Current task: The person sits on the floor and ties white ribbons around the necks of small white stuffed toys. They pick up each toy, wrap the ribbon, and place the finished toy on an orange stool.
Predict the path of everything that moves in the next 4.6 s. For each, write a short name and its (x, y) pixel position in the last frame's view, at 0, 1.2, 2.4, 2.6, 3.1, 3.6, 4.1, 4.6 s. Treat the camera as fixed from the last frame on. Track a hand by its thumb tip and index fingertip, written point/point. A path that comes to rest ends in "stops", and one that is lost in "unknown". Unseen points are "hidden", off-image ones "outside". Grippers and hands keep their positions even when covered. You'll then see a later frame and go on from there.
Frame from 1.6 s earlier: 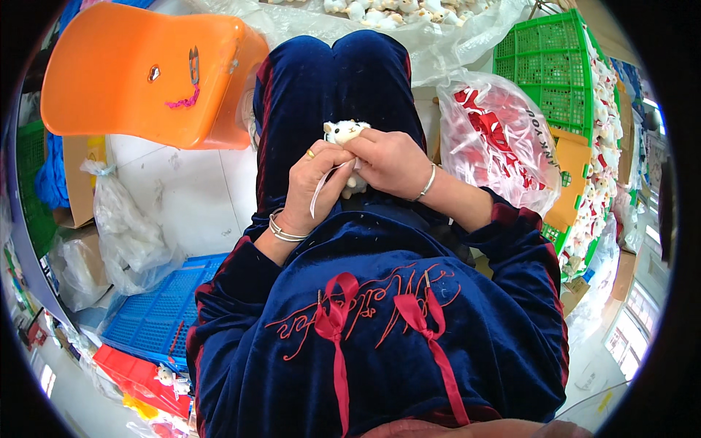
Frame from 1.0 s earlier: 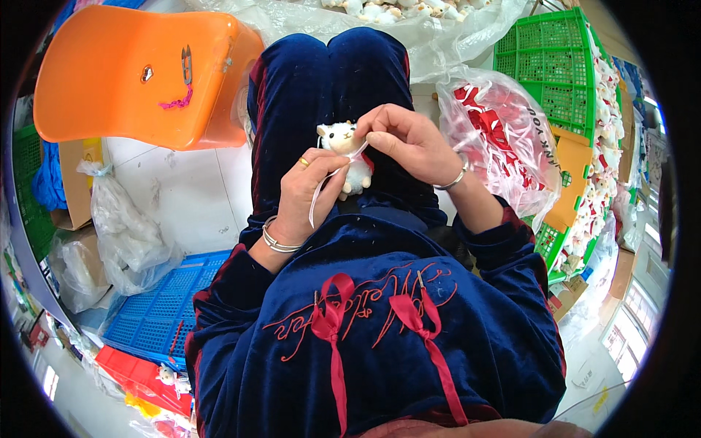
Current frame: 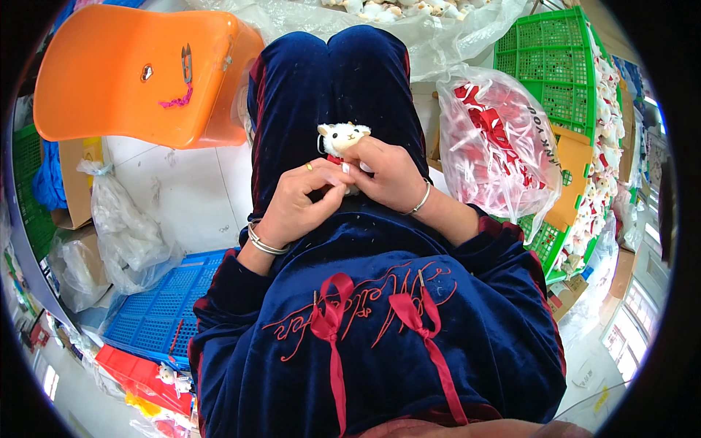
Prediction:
small white plush toy: (346, 155) (347, 155) (352, 152) (352, 151) (353, 152) (354, 152) (356, 154) (361, 153)
white ribbon: (345, 166) (350, 160) (366, 156) (364, 155) (364, 161) (369, 160) (367, 160) (372, 164)
left hand: (339, 186)/(349, 178) (343, 169)/(348, 163) (358, 164)/(360, 157) (359, 164)/(361, 157) (362, 169)/(366, 153) (362, 171)/(366, 164) (361, 171)/(358, 170) (365, 168)/(365, 165)
right hand: (345, 170)/(346, 158) (354, 169)/(356, 159) (377, 140)/(376, 143) (368, 159)/(368, 151) (375, 176)/(376, 168) (383, 158)/(382, 156) (377, 154)/(382, 153) (380, 162)/(375, 165)

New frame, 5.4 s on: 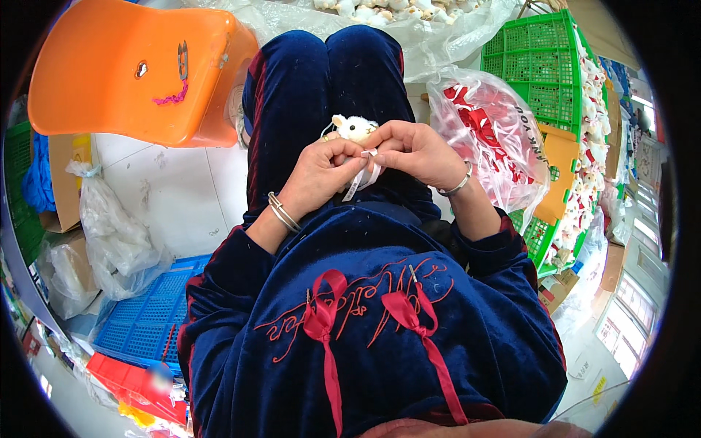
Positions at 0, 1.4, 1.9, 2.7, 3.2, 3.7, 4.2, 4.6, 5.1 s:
left hand: (364, 162)/(362, 161) (365, 164)/(364, 162) (366, 167)/(365, 162) (361, 158)/(360, 157) (361, 159)/(356, 160) (357, 159)/(356, 156) (354, 162)/(355, 157) (352, 167)/(352, 159) (350, 168)/(346, 162)
right hand: (374, 156)/(367, 148) (373, 164)/(368, 151) (376, 151)/(377, 148) (373, 165)/(370, 160) (367, 160)/(369, 155) (367, 163)/(370, 157) (365, 165)/(367, 159) stops

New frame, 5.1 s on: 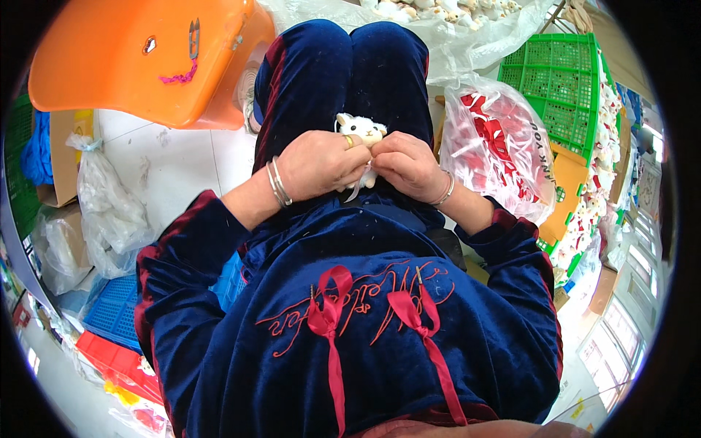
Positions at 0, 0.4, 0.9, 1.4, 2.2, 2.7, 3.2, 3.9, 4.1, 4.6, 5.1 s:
white ribbon: (367, 166) (364, 163) (364, 165) (364, 166) (361, 158) (355, 162) (351, 160) (359, 157) stops
left hand: (360, 168)/(356, 162) (356, 164)/(354, 158) (352, 170)/(357, 160) (349, 167)/(358, 160) (349, 166)/(338, 165) (344, 166)/(342, 162) (340, 165)/(337, 159) (341, 154)/(336, 160) (338, 149)/(332, 168) (348, 164)/(341, 161) (353, 159)/(344, 163)
right hand: (371, 169)/(376, 163) (370, 166)/(375, 162) (368, 169)/(372, 163) (369, 170)/(372, 164) (374, 169)/(378, 164) (363, 168)/(358, 157) (361, 168)/(363, 159) (382, 164)/(383, 149) (396, 156)/(396, 147) (378, 154)/(379, 154) (374, 159)/(373, 158)

